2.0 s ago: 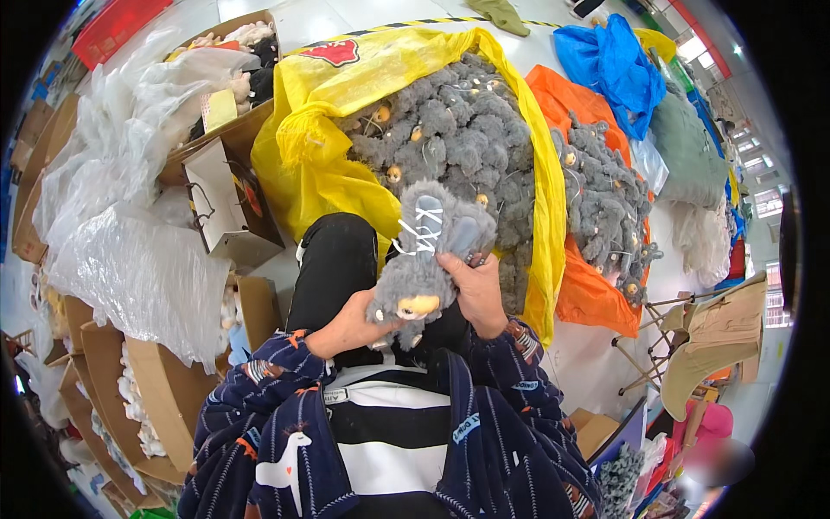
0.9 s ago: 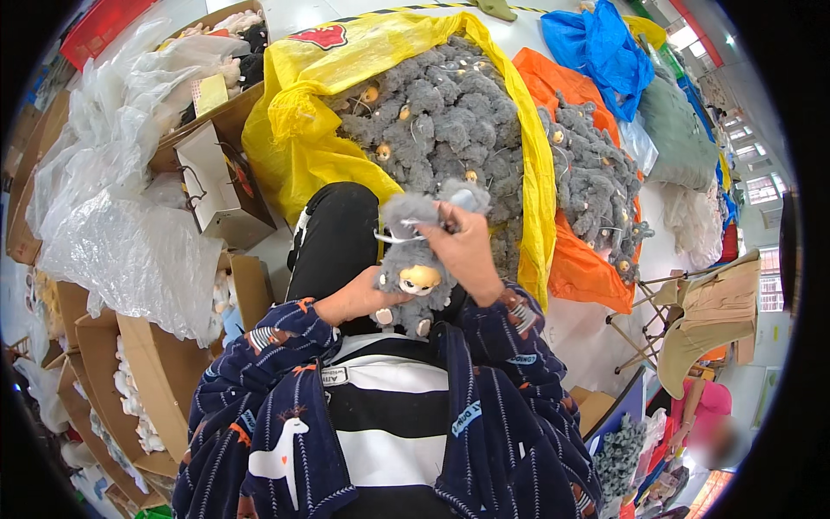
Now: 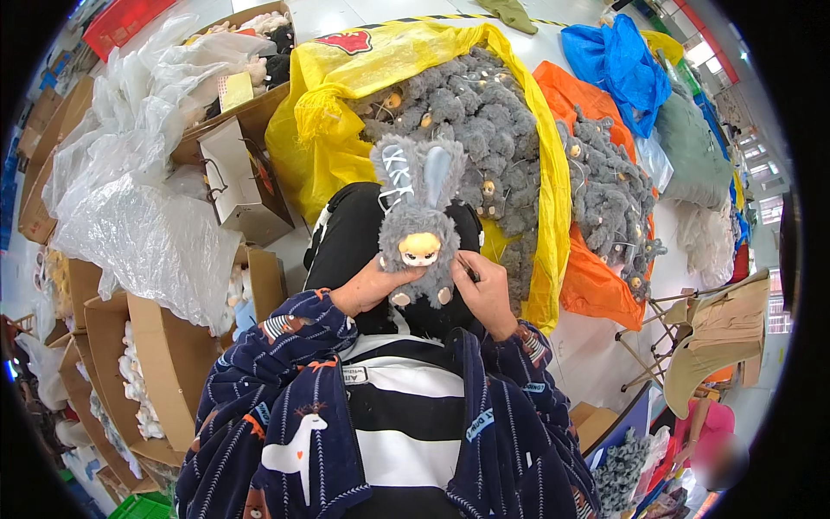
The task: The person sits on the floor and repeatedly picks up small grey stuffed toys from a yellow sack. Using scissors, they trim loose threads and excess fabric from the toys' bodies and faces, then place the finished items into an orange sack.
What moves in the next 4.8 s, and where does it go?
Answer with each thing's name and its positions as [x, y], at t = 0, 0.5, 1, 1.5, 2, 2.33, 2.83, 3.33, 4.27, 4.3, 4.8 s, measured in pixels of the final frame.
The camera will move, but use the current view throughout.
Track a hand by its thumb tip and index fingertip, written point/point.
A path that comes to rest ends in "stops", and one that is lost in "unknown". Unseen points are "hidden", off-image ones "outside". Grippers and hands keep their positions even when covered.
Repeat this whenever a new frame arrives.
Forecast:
grey plush bunny doll: [418, 227] [413, 211] [384, 215] [395, 215] [571, 168] hidden hidden hidden hidden hidden hidden
grey plush bunny doll: hidden hidden hidden hidden hidden [466, 200] [466, 200] [461, 188] [404, 268] [404, 270] [415, 271]
small metal thread snips: [467, 269] [460, 286] [458, 276] [456, 265] [467, 242] [471, 233] [475, 225] [487, 218] hidden hidden hidden
left hand: [423, 270]/[427, 248] [415, 254]/[418, 240] [381, 219]/[391, 202] [413, 254]/[403, 216] [406, 212]/[414, 201] [411, 224]/[422, 220] unknown
right hand: [456, 267]/[457, 260] [438, 287]/[435, 270] [428, 288]/[425, 278] [427, 274]/[440, 240] [595, 223]/[582, 217] [511, 196]/[510, 199] [463, 224]/[468, 230] [481, 209]/[478, 212] [424, 243]/[420, 234] [426, 244]/[422, 234] [433, 239]/[432, 236]

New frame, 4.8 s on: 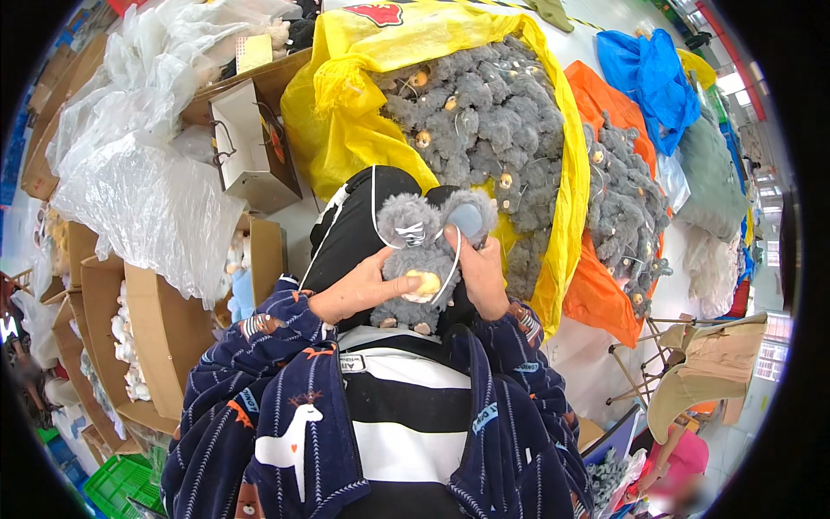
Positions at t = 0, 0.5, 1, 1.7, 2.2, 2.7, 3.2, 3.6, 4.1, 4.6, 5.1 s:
grey plush bunny doll: [423, 262] [418, 257] [419, 219] [414, 200] [499, 180] [446, 200] [634, 149] [614, 144] stops
grey plush bunny doll: hidden hidden hidden hidden hidden hidden hidden [459, 144] [466, 122] [485, 219] [415, 259]
small metal thread snips: hidden hidden [479, 270] [461, 276] [467, 268] [473, 260] [483, 180] [485, 150] hidden hidden hidden
left hand: [417, 277]/[420, 252] [399, 228]/[415, 229] [418, 272]/[431, 264] [415, 244]/[424, 227] [421, 243]/[430, 238] [424, 221]/[439, 217] [427, 217]/[438, 214] [433, 219]/[446, 221] [432, 220]/[443, 220] [453, 226]/[466, 179] [405, 214]/[417, 213]
right hand: [447, 233]/[445, 228] [437, 242]/[435, 231] [461, 265]/[461, 259] [432, 277]/[435, 271] [567, 210]/[565, 210] [446, 261]/[447, 249] [633, 161]/[631, 158] [477, 143]/[482, 145] [474, 123]/[480, 124] [497, 233]/[504, 215] [448, 241]/[445, 233]

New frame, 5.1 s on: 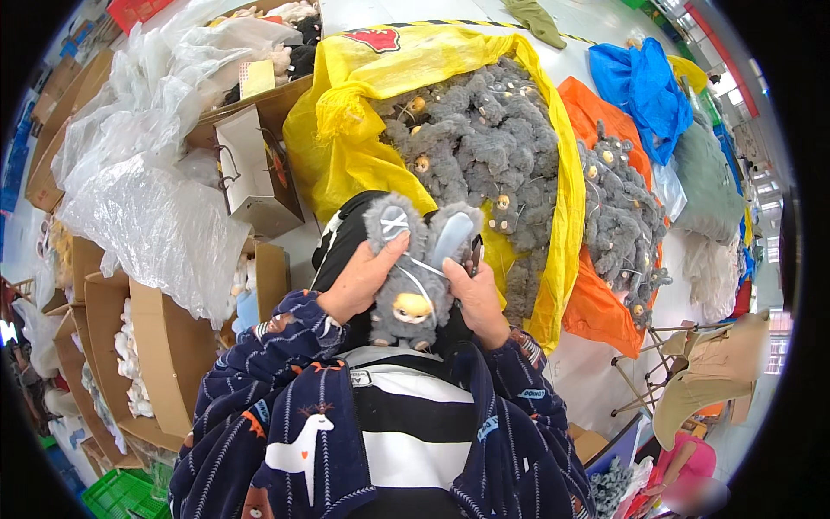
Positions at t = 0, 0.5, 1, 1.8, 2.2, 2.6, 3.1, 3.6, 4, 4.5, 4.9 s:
grey plush bunny doll: [415, 279] [434, 275] [430, 272] [426, 241] [426, 234] [418, 229] [406, 219] [404, 217] [398, 215] [520, 198] hidden
small metal thread snips: hidden hidden hidden [474, 294] [485, 286] [481, 288] [476, 286] [472, 285] [487, 252] [499, 225] [505, 211]
left hand: [404, 237]/[415, 235] [419, 321]/[425, 293] [423, 311]/[430, 294] [428, 287]/[434, 271] [429, 273]/[429, 255] [425, 266]/[428, 252] [407, 237]/[418, 214] [416, 256]/[426, 234] [415, 253]/[414, 224] [419, 223]/[432, 221] [428, 239]/[437, 235]
right hand: [446, 261]/[443, 253] [471, 251]/[469, 245] [421, 231]/[430, 215] [456, 295]/[456, 288] [475, 277]/[466, 270] [455, 289]/[454, 289] [444, 304]/[440, 293] [442, 298]/[455, 262] [428, 293]/[446, 259] [561, 242]/[552, 239] [493, 207]/[494, 210]

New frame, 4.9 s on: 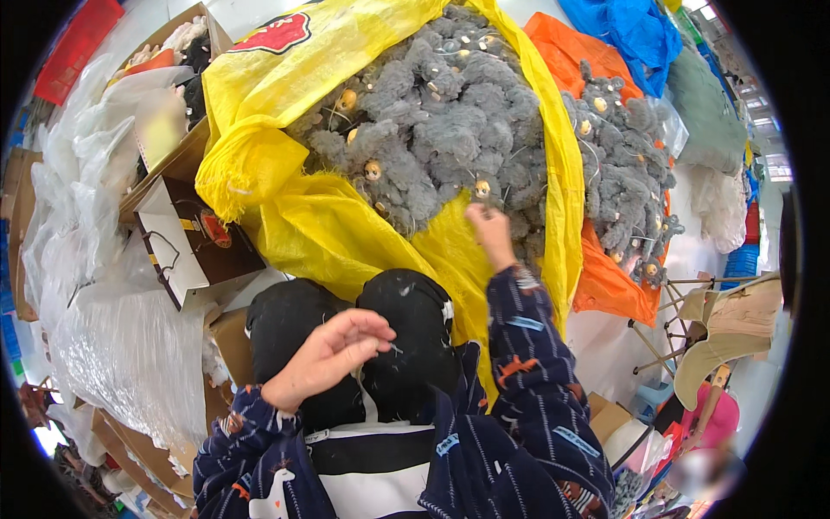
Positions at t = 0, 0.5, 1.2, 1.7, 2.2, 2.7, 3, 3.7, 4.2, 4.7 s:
grey plush bunny doll: [410, 192] [410, 189] [362, 423] [365, 419] [360, 426] [355, 424] [356, 440] [388, 387] [345, 375] [320, 356]
small metal thread snips: [485, 210] [421, 229] [432, 402] [442, 406] [452, 410] [462, 414] [455, 405] [440, 388] [432, 379] [410, 393]
left hand: [370, 343]/[385, 326] [373, 351]/[391, 332] [379, 384]/[378, 360] [350, 367]/[365, 344] [327, 383]/[332, 357] [332, 369]/[343, 345] [337, 376]/[349, 355] [391, 416]/[396, 379] [367, 393]/[379, 364] [356, 370]/[362, 342]
right hand: [469, 210]/[471, 211] [424, 202]/[424, 208] [390, 419]/[389, 396] [385, 383]/[392, 368] [397, 368]/[395, 351] [416, 402]/[425, 389] [339, 384]/[344, 377] [420, 349]/[414, 342] [407, 383]/[410, 365] [389, 398]/[389, 379]

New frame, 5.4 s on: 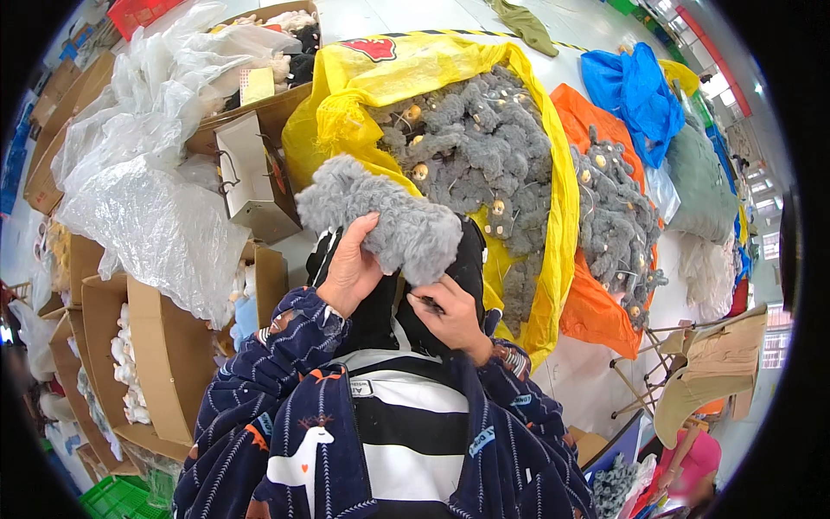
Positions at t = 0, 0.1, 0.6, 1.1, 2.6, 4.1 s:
grey plush bunny doll: [383, 221] [382, 215] [411, 231] hidden hidden hidden
grey plush bunny doll: hidden hidden hidden hidden [420, 278] [417, 236]
small metal thread snips: [431, 305] [437, 300] [465, 277] [573, 224] hidden [464, 286]
left hand: [372, 216]/[387, 204] [376, 222]/[388, 204] [400, 236]/[399, 215] [409, 213]/[415, 210] [416, 271]/[420, 254] [416, 276]/[422, 262]
right hand: [417, 301]/[420, 292] [446, 284]/[448, 270] [439, 284]/[442, 263] [568, 208]/[567, 202] [449, 242]/[437, 236] [447, 280]/[449, 270]

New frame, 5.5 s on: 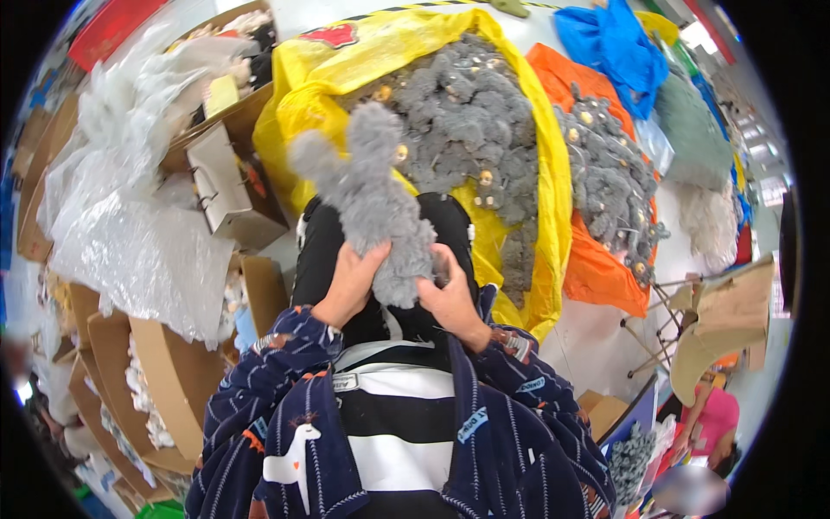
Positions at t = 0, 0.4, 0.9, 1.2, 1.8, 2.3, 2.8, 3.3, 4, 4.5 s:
grey plush bunny doll: [373, 208] [396, 228] [399, 229] [398, 230] [399, 229] [402, 229] [403, 230] [403, 231] [412, 237] hidden
small metal thread snips: hidden [460, 275] [488, 247] [424, 269] [431, 276] [463, 248] [425, 269] [424, 267] [465, 225] [444, 235]
right hand: [412, 281]/[420, 246] [437, 275]/[441, 260] [459, 251]/[456, 246] [412, 261]/[415, 253] [417, 276]/[418, 264] [436, 267]/[430, 262] [427, 279]/[432, 266] [426, 275]/[430, 263] [440, 237]/[443, 238] [442, 242]/[446, 230]

